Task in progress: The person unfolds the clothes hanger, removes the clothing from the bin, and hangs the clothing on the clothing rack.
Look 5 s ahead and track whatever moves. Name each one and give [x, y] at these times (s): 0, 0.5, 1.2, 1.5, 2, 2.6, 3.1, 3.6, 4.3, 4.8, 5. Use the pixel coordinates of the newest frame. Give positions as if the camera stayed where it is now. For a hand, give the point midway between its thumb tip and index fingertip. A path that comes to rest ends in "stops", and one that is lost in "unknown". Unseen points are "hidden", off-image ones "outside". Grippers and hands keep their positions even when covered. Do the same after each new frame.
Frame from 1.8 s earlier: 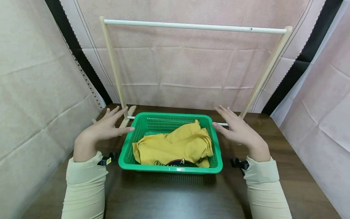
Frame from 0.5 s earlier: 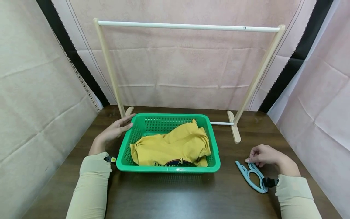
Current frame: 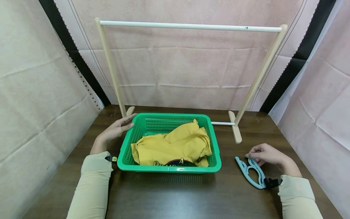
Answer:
light blue folding clothes hanger: [252, 173] [247, 167] [236, 144] [231, 138] [220, 133] [209, 130] [197, 125] [193, 122] [196, 121] [196, 122] [194, 124]
right hand: [247, 158] [246, 151] [239, 130] [236, 125] [227, 120] [215, 116] [205, 109] [201, 106] [203, 105] [204, 105] [201, 107]

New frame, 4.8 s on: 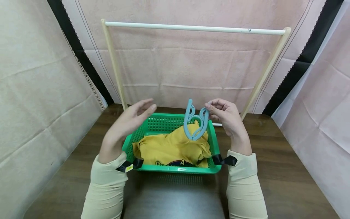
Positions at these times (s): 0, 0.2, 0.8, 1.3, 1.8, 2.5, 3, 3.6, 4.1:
light blue folding clothes hanger: [195, 122] [192, 125] [186, 129] [185, 129] [185, 129] [185, 129] [186, 127] stops
left hand: [153, 103] [168, 104] [179, 113] [178, 114] [177, 114] [175, 112] [171, 109] [168, 106] [167, 104]
right hand: [205, 106] [202, 108] [194, 112] [193, 113] [193, 113] [197, 112] [202, 110] [206, 111] [207, 108]

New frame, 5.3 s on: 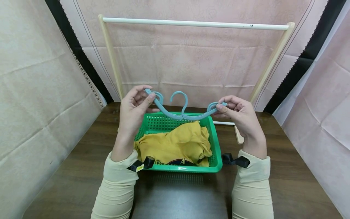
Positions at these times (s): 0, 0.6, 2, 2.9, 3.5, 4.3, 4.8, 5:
light blue folding clothes hanger: [183, 113] [187, 110] [194, 90] [195, 89] [190, 101] [192, 99] [195, 96] [195, 96]
left hand: [153, 92] [153, 93] [163, 104] [162, 102] [163, 114] [158, 105] [153, 99] [155, 100]
right hand: [216, 106] [216, 108] [223, 98] [218, 104] [215, 109] [217, 107] [221, 105] [221, 105]

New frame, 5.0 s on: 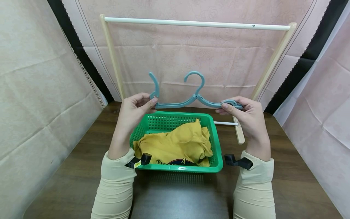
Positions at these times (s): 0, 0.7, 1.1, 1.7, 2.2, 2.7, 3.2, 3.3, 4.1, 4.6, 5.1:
light blue folding clothes hanger: [196, 96] [198, 92] [200, 87] [201, 83] [206, 82] [187, 99] [185, 100] [185, 101] stops
left hand: [156, 100] [151, 94] [148, 90] [147, 90] [159, 95] [173, 105] [175, 114] stops
right hand: [222, 105] [223, 103] [223, 100] [222, 100] [227, 98] [212, 107] [211, 108] [211, 109] [214, 108] [216, 106] [221, 103]

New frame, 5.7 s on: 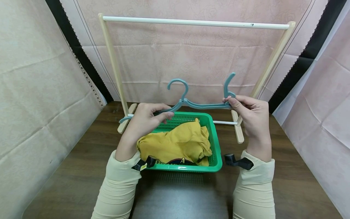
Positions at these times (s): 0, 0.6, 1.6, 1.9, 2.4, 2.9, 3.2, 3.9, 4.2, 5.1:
light blue folding clothes hanger: [183, 101] [175, 96] [186, 109] [185, 107] [183, 103] [182, 101] [186, 104] [201, 113] [213, 111] [230, 116]
left hand: [172, 114] [166, 110] [173, 118] [173, 117] [171, 114] [170, 112] [174, 116] [184, 120] [178, 116] [158, 138]
right hand: [228, 99] [233, 100] [216, 100] [218, 100] [218, 102] [218, 102] [210, 109] [198, 118] [209, 117] [228, 121]

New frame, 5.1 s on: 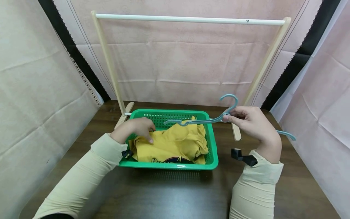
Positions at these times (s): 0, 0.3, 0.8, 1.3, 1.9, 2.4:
light blue folding clothes hanger: [226, 114] [224, 116] [223, 117] [223, 114] [232, 110] [228, 111]
yellow printed T-shirt: [171, 144] [171, 144] [171, 143] [170, 142] [168, 138] [166, 136]
left hand: [154, 136] [155, 135] [155, 137] [156, 129] [154, 112] [157, 110]
right hand: [223, 119] [222, 120] [221, 121] [222, 118] [231, 115] [227, 115]

